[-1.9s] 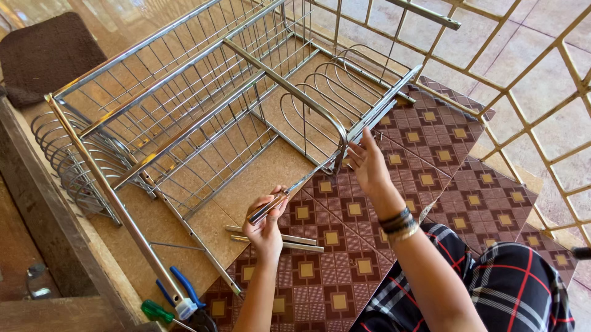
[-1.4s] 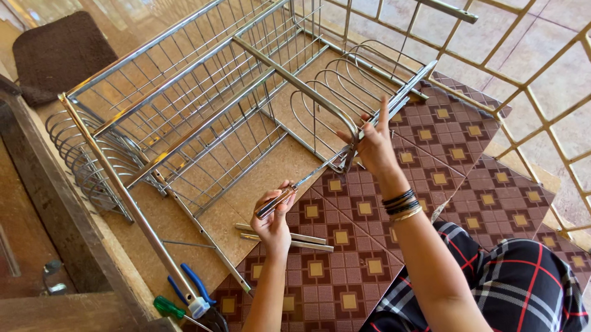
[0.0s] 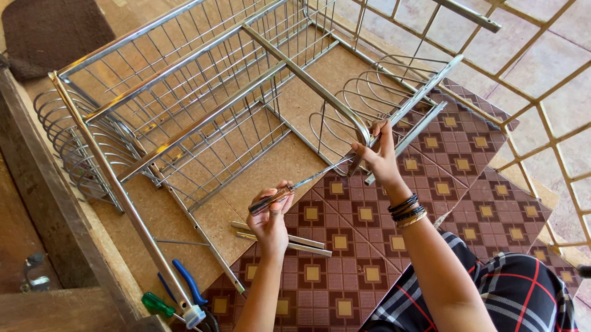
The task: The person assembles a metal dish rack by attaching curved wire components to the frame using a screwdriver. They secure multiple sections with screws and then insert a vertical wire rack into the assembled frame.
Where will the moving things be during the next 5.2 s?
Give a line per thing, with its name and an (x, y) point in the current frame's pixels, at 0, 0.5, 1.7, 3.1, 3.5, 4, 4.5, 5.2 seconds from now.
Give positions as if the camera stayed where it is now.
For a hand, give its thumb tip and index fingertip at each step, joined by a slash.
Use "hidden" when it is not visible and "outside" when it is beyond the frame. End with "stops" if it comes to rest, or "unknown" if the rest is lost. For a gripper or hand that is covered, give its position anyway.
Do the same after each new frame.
chrome dish rack frame: (235, 106) (231, 107) (238, 100) (186, 20) outside (246, 23) (267, 26) (273, 34)
amber-handled screwdriver: (290, 189) (289, 193) (327, 130) outside outside (407, 51) (401, 66) (414, 71)
curved wire plate holder: (380, 113) (378, 112) (378, 112) (356, 142) (316, 158) (319, 177) (310, 186) (318, 177)
left hand: (279, 203)/(276, 192) (277, 205)/(276, 195) (310, 151)/(316, 156) (265, 126)/(277, 139) (197, 109)/(205, 132) (194, 91)/(196, 114) (210, 83)/(206, 96) (311, 214)/(296, 188)
right hand: (356, 146)/(375, 134) (378, 149)/(398, 132) (325, 113)/(342, 121) (376, 18)/(392, 36) (365, 10)/(373, 42) (376, 58)/(377, 83) (381, 71)/(379, 94) (393, 79)/(389, 98)

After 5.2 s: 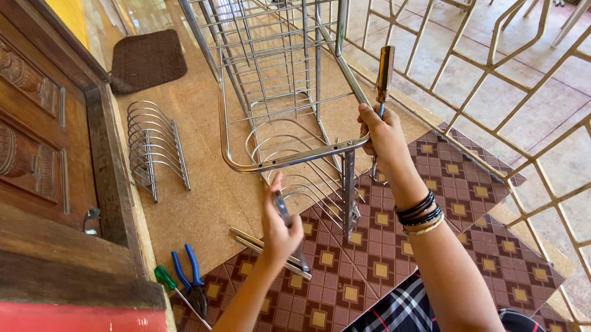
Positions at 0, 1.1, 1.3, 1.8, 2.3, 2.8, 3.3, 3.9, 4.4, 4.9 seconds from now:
chrome dish rack frame: (275, 69) (281, 58) (281, 57) (282, 62) (283, 61) (285, 65) (280, 70) (281, 66) stops
amber-handled screwdriver: (381, 101) (379, 103) (379, 103) (374, 105) (375, 104) (377, 106) (376, 111) (371, 109) (328, 95) (311, 110)
left hand: (293, 208)/(279, 179) (372, 177)/(327, 153) (366, 172)/(332, 143) (337, 138)/(332, 136) (342, 143)/(343, 135) (345, 144)/(327, 135) (344, 145)/(330, 130) (342, 143)/(337, 131) (341, 145)/(334, 130) (347, 144)/(356, 148)
right hand: (364, 106)/(363, 121) (366, 105)/(364, 121) (366, 106)/(363, 122) (362, 109)/(360, 124) (362, 109)/(360, 123) (366, 111)/(366, 127) (365, 114)/(364, 130) (362, 113)/(366, 133) (331, 98)/(342, 107) (321, 134)/(329, 122)

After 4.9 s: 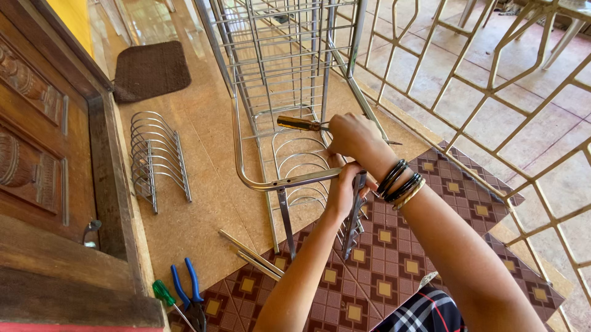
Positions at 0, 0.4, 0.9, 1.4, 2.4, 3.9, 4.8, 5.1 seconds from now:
amber-handled screwdriver: (321, 126) (325, 124) (328, 116) (335, 102) (355, 90) (358, 148) (364, 160) (367, 166)
left hand: (358, 162)/(367, 166) (359, 163)/(362, 164) (363, 161)/(364, 160) (361, 188)/(341, 168) (290, 206)/(290, 229) (296, 185)/(291, 193) (292, 189)/(286, 186) (291, 180)/(292, 186)
right hand: (331, 151)/(339, 139) (336, 143)/(331, 135) (326, 120)/(334, 124) (338, 109)/(343, 115) (352, 92)/(348, 104) (344, 126)/(360, 147) (352, 131)/(368, 154) (360, 132)/(369, 154)

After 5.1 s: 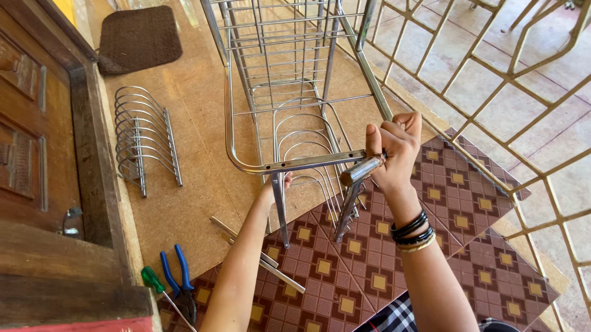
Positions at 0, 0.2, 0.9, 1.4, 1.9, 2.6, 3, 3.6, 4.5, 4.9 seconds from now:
chrome dish rack frame: (291, 65) (294, 64) (297, 64) (297, 65) (296, 79) (296, 84) (297, 79) stops
amber-handled screwdriver: (374, 163) (372, 163) (379, 171) (375, 171) (375, 175) (375, 178) (385, 189) (363, 234) stops
left hand: (288, 166)/(290, 173) (277, 164)/(285, 162) (287, 150)/(290, 156) (285, 145)/(284, 154) (259, 176)/(267, 163) (297, 245)/(290, 225) (295, 238)/(287, 229) (295, 237)/(287, 225) (295, 242)/(290, 220) (296, 237)/(291, 219)
right hand: (369, 125)/(377, 149) (372, 124)/(380, 149) (377, 130)/(385, 154) (366, 134)/(377, 151) (367, 137)/(381, 151) (369, 134)/(385, 151) (370, 147)/(369, 145) (343, 232)/(353, 197) (344, 236)/(352, 216) (345, 238)/(355, 200)

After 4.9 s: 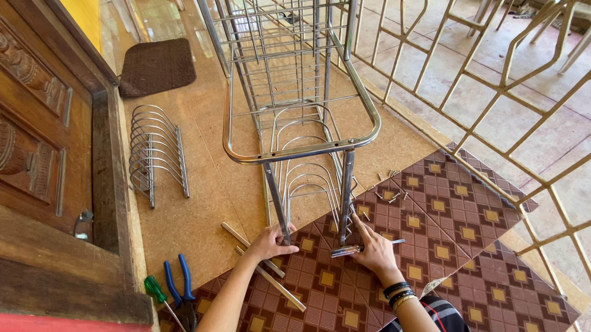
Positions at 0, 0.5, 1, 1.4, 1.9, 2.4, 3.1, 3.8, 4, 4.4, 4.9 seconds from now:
amber-handled screwdriver: (362, 247) (362, 246) (360, 244) (361, 245) (361, 246) (358, 255) (357, 258) (368, 238) (369, 237) (358, 233) (352, 226)
curved wire plate holder: (308, 175) (308, 171) (308, 171) (309, 171) (309, 171) (311, 176) (313, 180) (307, 183) (308, 181) (301, 182) (294, 183)
left hand: (297, 250)/(293, 232) (298, 247)/(293, 232) (296, 242)/(291, 228) (295, 242)/(289, 232) (296, 238)/(290, 238) (294, 240)/(280, 240) (285, 226)/(287, 254) (277, 228)/(275, 257) (278, 228)/(274, 256) (269, 229)/(268, 254) (263, 229)/(263, 252)
right hand: (347, 252)/(357, 214) (349, 248)/(357, 219) (345, 247)/(356, 219) (344, 250)/(357, 215) (344, 253)/(352, 221) (343, 264)/(348, 238) (343, 258)/(348, 241) (361, 234)/(354, 210) (361, 232)/(353, 213) (361, 232)/(351, 214) (347, 226)/(341, 218)

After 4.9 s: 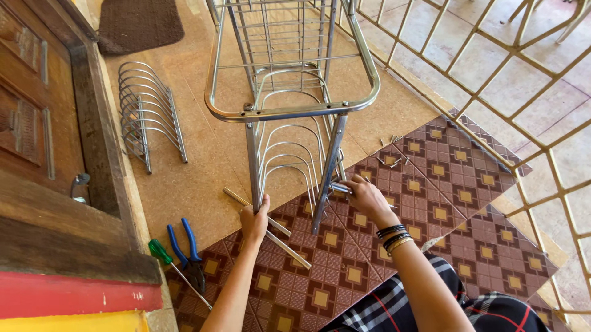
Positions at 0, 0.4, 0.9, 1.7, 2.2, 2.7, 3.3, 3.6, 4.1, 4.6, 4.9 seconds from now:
amber-handled screwdriver: (353, 193) (322, 168) (306, 165) (308, 169) (308, 169) (309, 165) (312, 166) (310, 169) (318, 168) (326, 168) (327, 174)
curved wire plate holder: (295, 150) (293, 156) (294, 156) (291, 158) (297, 160) (293, 156) (293, 159) (289, 161) (284, 154) (296, 151) (296, 150)
left hand: (266, 196)/(266, 219) (267, 198)/(263, 223) (266, 196)/(264, 217) (297, 196)/(301, 202) (304, 168)/(308, 176) (310, 172)/(309, 177) (306, 176)/(312, 190) (314, 179)/(308, 184) (311, 173)/(306, 173) (321, 179)/(316, 166) (327, 180)/(321, 180)
right hand: (348, 193)/(342, 185) (324, 175)/(324, 175) (303, 179)/(309, 177) (307, 179)/(312, 177) (320, 178)/(320, 177) (317, 168)/(316, 157) (315, 166)/(314, 162) (316, 168)/(313, 159) (326, 159)/(321, 163) (334, 183)/(334, 175) (335, 188)/(339, 176)

